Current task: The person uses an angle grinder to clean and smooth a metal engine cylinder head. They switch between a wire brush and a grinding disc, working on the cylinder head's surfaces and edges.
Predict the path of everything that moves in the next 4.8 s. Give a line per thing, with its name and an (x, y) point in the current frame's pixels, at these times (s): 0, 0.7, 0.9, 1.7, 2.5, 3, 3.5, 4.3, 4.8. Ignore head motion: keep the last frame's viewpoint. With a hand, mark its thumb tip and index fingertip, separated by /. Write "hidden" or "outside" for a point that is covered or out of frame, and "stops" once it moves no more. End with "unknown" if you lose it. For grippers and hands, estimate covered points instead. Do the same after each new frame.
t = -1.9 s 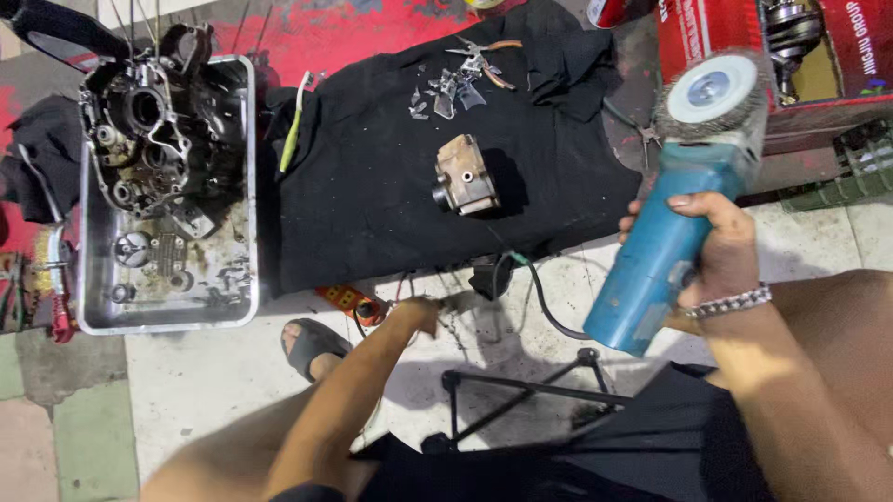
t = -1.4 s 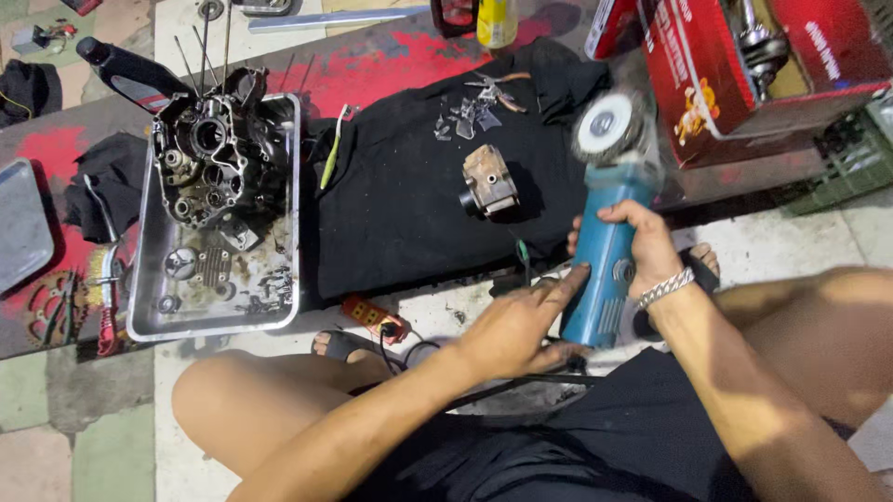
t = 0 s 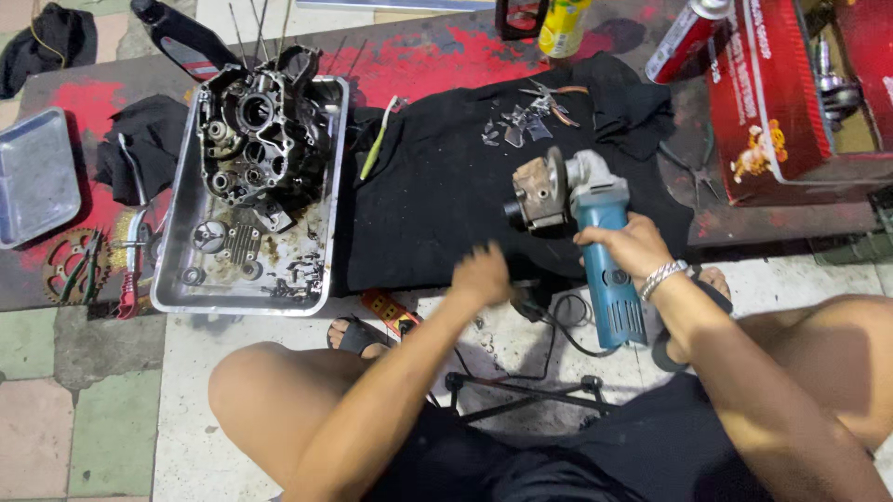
blue angle grinder: (604, 251) (645, 277) (626, 278) (590, 298) (577, 274) (578, 272) (568, 308) (550, 315) (560, 313)
finned metal engine cylinder: (534, 195) (525, 223) (519, 228) (509, 238) stops
worn wire wheel with white hub: (557, 179) (610, 192) (589, 200) (551, 243) (541, 223) (543, 221) (518, 262) (499, 268) (509, 265)
left hand: (525, 297)/(488, 248) (515, 256)/(514, 182) (513, 263)/(510, 191) (585, 279)/(587, 301) (569, 259)/(576, 282) (572, 258)/(576, 276) (562, 290)/(560, 315) (547, 304)/(535, 319) (559, 305)/(545, 324)
right hand: (581, 238)/(589, 236) (632, 258)/(624, 258) (606, 259)/(613, 256) (580, 317)/(607, 271) (575, 287)/(594, 243) (574, 276)/(594, 241) (564, 323)/(576, 279) (549, 330)/(560, 285) (547, 326)/(568, 290)

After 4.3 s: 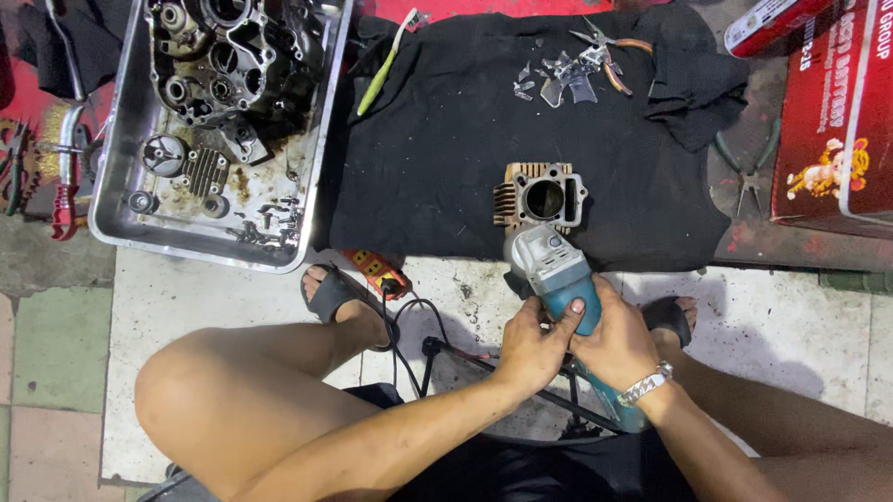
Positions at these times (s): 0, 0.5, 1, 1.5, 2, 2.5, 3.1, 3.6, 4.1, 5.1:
blue angle grinder: (576, 310) (589, 310) (576, 309) (538, 297) (495, 283) (489, 259) (496, 248) (493, 238) stops
worn wire wheel with white hub: (526, 244) (538, 243) (523, 243) (492, 231) (490, 200) (486, 183) hidden hidden hidden hidden
left hand: (582, 305)/(557, 310) (595, 307)/(568, 316) (582, 307)/(559, 310) (545, 291)/(522, 291) (510, 273)/(487, 258) (508, 250)/(488, 239) (515, 240)/(493, 222) (513, 232)/(490, 216) (509, 228)/(485, 212) (518, 226)/(492, 209)
right hand: (571, 324)/(592, 274) (572, 322)/(601, 281) (568, 326)/(593, 276) (531, 313)/(563, 262) (482, 334)/(528, 254) (467, 331)/(520, 279) (467, 317)/(522, 271) (465, 307)/(520, 257) stops

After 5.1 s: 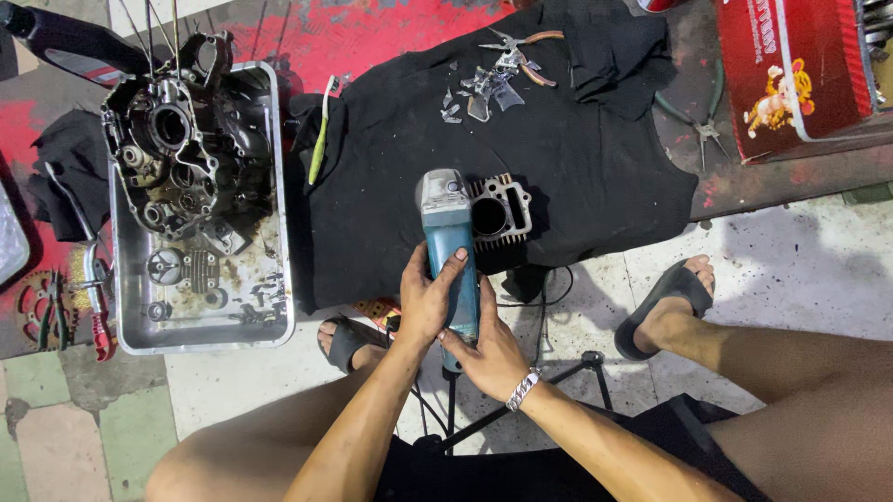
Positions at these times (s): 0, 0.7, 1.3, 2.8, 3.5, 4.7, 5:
blue angle grinder: (452, 262) (446, 264) (541, 289) (604, 269) stops
left hand: (463, 251)/(445, 238) (457, 254)/(441, 241) (553, 374)/(521, 275) (614, 374)/(574, 317) (618, 377)/(581, 319) (615, 377)/(571, 318) (616, 376)/(571, 321)
right hand: (444, 335)/(487, 272) (440, 339)/(483, 273) (527, 290)/(531, 272) (591, 266)/(587, 257) (590, 270)/(588, 259) stops

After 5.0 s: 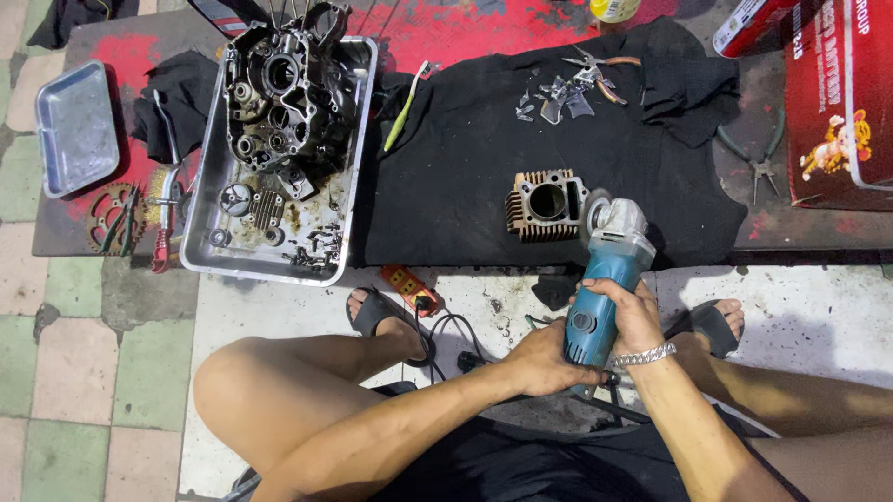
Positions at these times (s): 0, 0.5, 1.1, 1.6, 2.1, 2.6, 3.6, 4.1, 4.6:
blue angle grinder: (604, 287) (602, 283) (621, 289) (629, 304) (591, 328) (561, 370) (570, 318) (566, 321) (561, 334)
worn wire wheel with white hub: (593, 216) (595, 214) (674, 201) (675, 209) hidden hidden (553, 233) (569, 220) (551, 232)
black rag: (691, 95) (691, 95) (691, 95) (691, 74) (679, 238) (597, 298) (501, 231) (434, 180) (434, 180)
round metal lock nut: hidden hidden (672, 202) (671, 210) hidden hidden hidden (567, 219) (548, 230)
left hand: (603, 386)/(570, 333) (599, 384)/(571, 333) (598, 237)/(575, 215) (637, 80)/(631, 68) (589, 246)/(628, 178) (556, 310)/(605, 272) (512, 224)/(492, 220) (502, 206)/(502, 181) (542, 241)/(540, 215)
right hand: (590, 283)/(594, 273) (590, 282)/(593, 271) (650, 261)/(617, 250) (659, 282)/(614, 264) (609, 287)/(568, 291) (563, 332)/(523, 333) (548, 309)/(601, 249) (572, 301)/(555, 271) (554, 311)/(552, 277)

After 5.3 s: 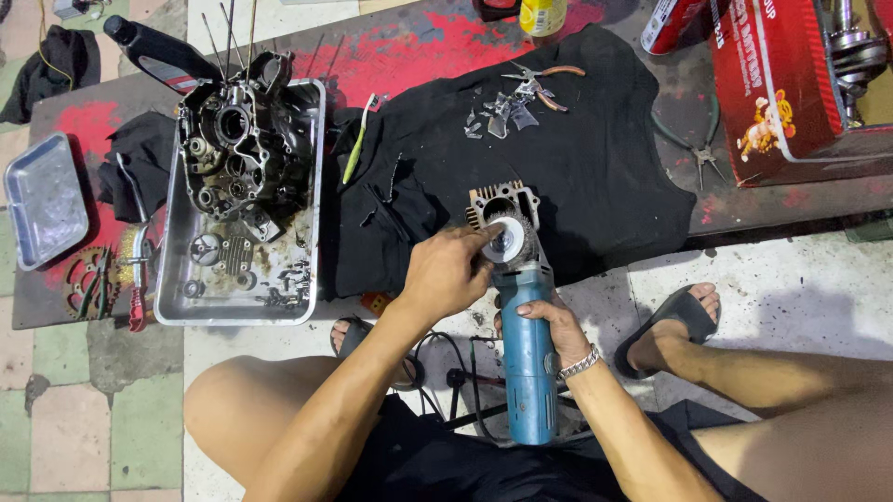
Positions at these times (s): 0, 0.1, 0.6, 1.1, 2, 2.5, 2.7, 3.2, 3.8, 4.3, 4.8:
blue angle grinder: (527, 337) (527, 337) (528, 338) (528, 340) (536, 329) (536, 334) (509, 330) (444, 321) (494, 355) (524, 371) (728, 392)
worn wire wheel with white hub: (505, 240) (504, 240) (505, 240) (505, 241) (507, 231) (423, 192) stops
dark-bristled wire wheel with silver hub: hidden hidden hidden hidden hidden hidden hidden hidden (410, 257) (479, 277) (738, 270)
left hand: (484, 266)/(490, 233) (485, 260)/(484, 238) (484, 262)/(487, 236) (485, 266)/(484, 237) (481, 234)/(484, 231) (454, 258)/(453, 254) (399, 300)/(388, 272) (189, 279)/(171, 294) (377, 252)/(378, 240) (451, 274)/(437, 262) (443, 367)/(437, 360)
right hand: (523, 309)/(504, 301) (524, 311)/(504, 301) (523, 313)/(507, 299) (524, 311)/(504, 302) (535, 311)/(509, 301) (541, 313)/(513, 306) (511, 308)/(479, 305) (450, 321)/(425, 326) (494, 337)/(465, 327) (525, 347)/(484, 333) (692, 380)/(655, 348)

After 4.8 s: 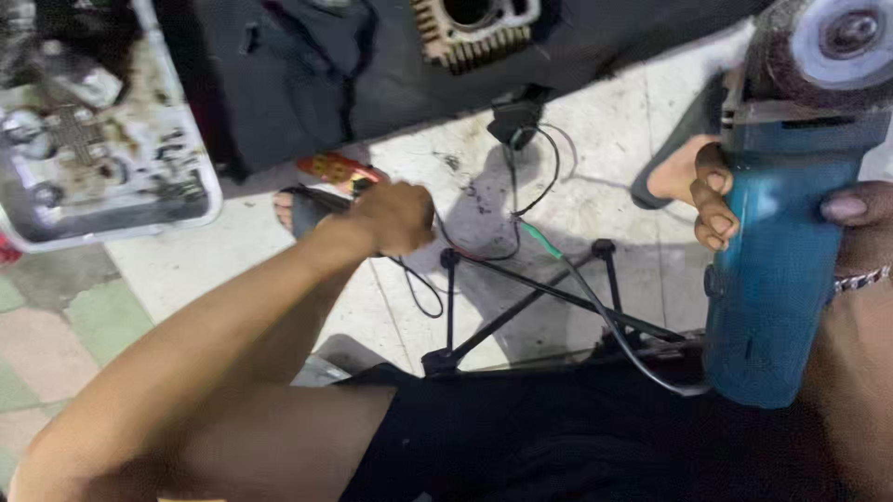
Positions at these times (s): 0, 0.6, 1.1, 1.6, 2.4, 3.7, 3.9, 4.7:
blue angle grinder: (784, 216) (687, 217) (633, 183) (605, 183) (596, 190) (588, 191) (582, 188) (563, 188)
dark-bristled wire wheel with silver hub: (844, 35) (724, 100) (612, 39) outside (543, 6) (529, 1) (521, 4) (514, 23)
round metal lock nut: hidden hidden hidden outside outside outside outside (507, 34)
left hand: (424, 236)/(415, 228) (548, 271)/(554, 267) (483, 266)/(476, 255) (515, 10)/outside (504, 40)/outside (497, 51)/outside (490, 52)/outside (540, 86)/outside
right hand: (741, 209)/(686, 172) (726, 197)/(650, 169) (651, 163)/(591, 145) (605, 132)/(542, 143) (592, 147)/(541, 122) (583, 146)/(534, 120) (581, 144)/(537, 115) (572, 139)/(506, 134)

